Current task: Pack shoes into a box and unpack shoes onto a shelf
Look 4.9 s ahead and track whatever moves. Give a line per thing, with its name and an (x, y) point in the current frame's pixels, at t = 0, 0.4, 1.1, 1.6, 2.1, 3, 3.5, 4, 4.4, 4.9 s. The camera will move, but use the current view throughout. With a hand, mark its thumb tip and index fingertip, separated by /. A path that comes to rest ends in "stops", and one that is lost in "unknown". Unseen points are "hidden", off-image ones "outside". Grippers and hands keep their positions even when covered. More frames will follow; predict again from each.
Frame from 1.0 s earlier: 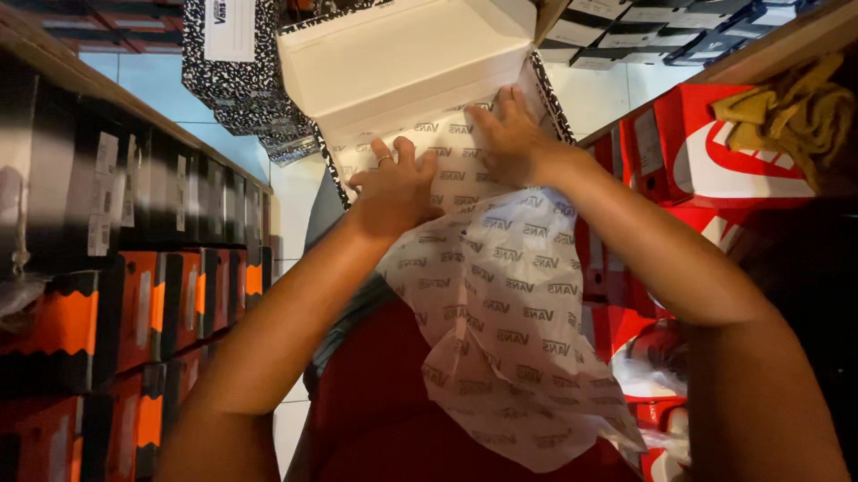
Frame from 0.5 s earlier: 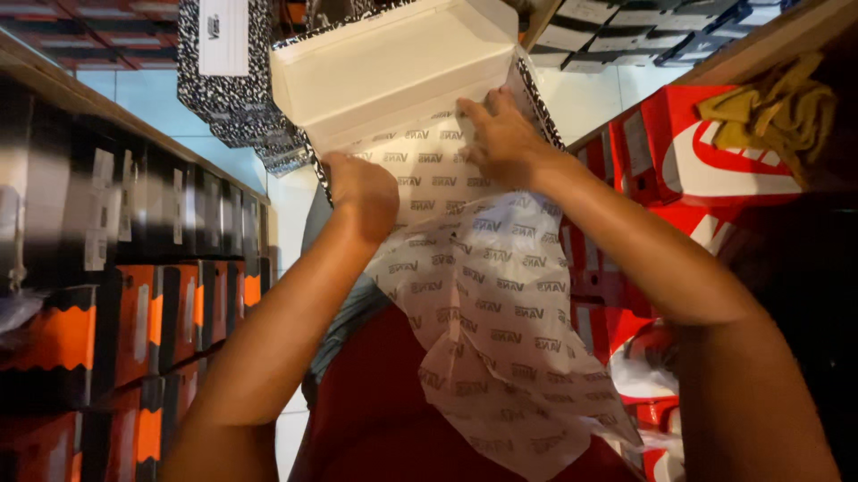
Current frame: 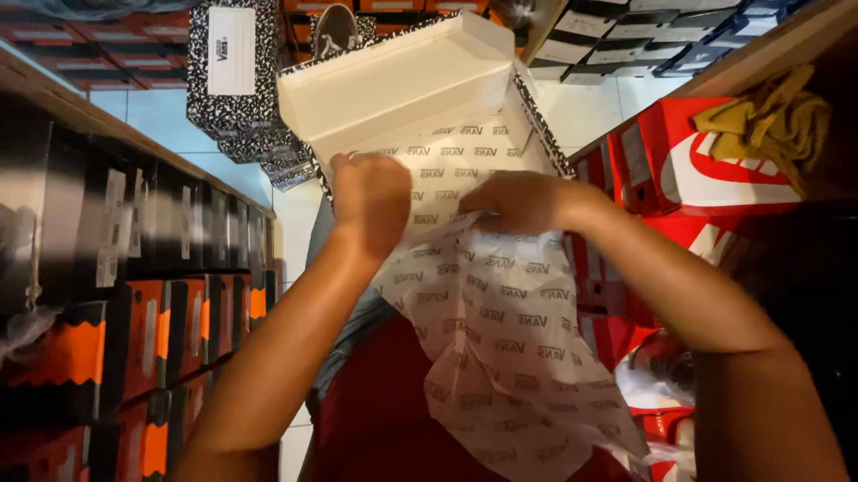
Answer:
open black-and-white Vans shoebox: (418, 127) (418, 115) (414, 127) (402, 118) (403, 106) (371, 103) (351, 97) (320, 103) (274, 114) (272, 108)
Vans-printed tissue paper: (483, 274) (485, 259) (483, 255) (484, 237) (493, 224) (494, 189) (494, 172) (465, 152) (428, 124) (441, 133)
left hand: (391, 194)/(384, 195) (445, 254)/(439, 244) (449, 245)/(443, 227) (423, 251)/(417, 254) (473, 227)/(445, 189) (477, 176)/(463, 186) (473, 152)/(453, 165) (450, 137)/(440, 142) (399, 106)/(383, 110) (406, 121)/(392, 127)
right hand: (479, 230)/(461, 228) (490, 239)/(490, 233) (516, 221)/(507, 211) (517, 197)/(517, 190) (519, 177)/(514, 172) (481, 269)/(488, 211) (485, 285)/(502, 226) (527, 228)/(517, 192) (569, 242)/(568, 212) (508, 232)/(502, 204)

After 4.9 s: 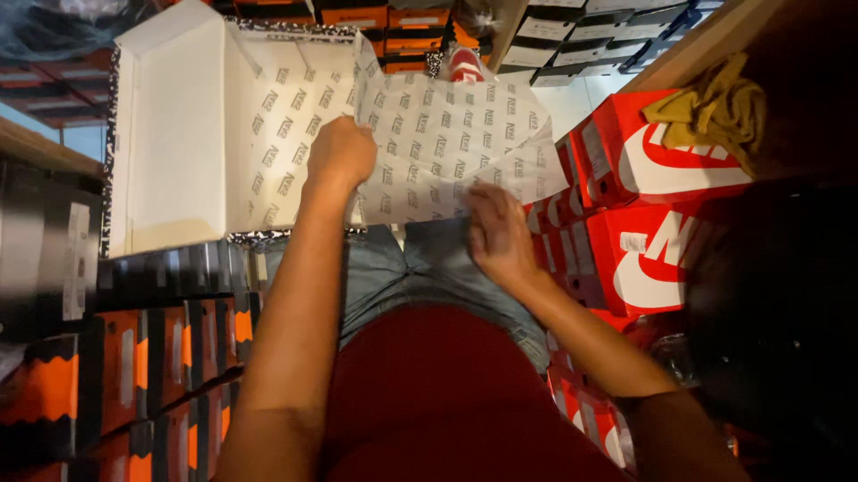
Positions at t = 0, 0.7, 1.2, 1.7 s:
right hand: (475, 235)/(467, 208) (479, 202)/(463, 157) (544, 278)/(553, 272) (445, 197)/(462, 161)

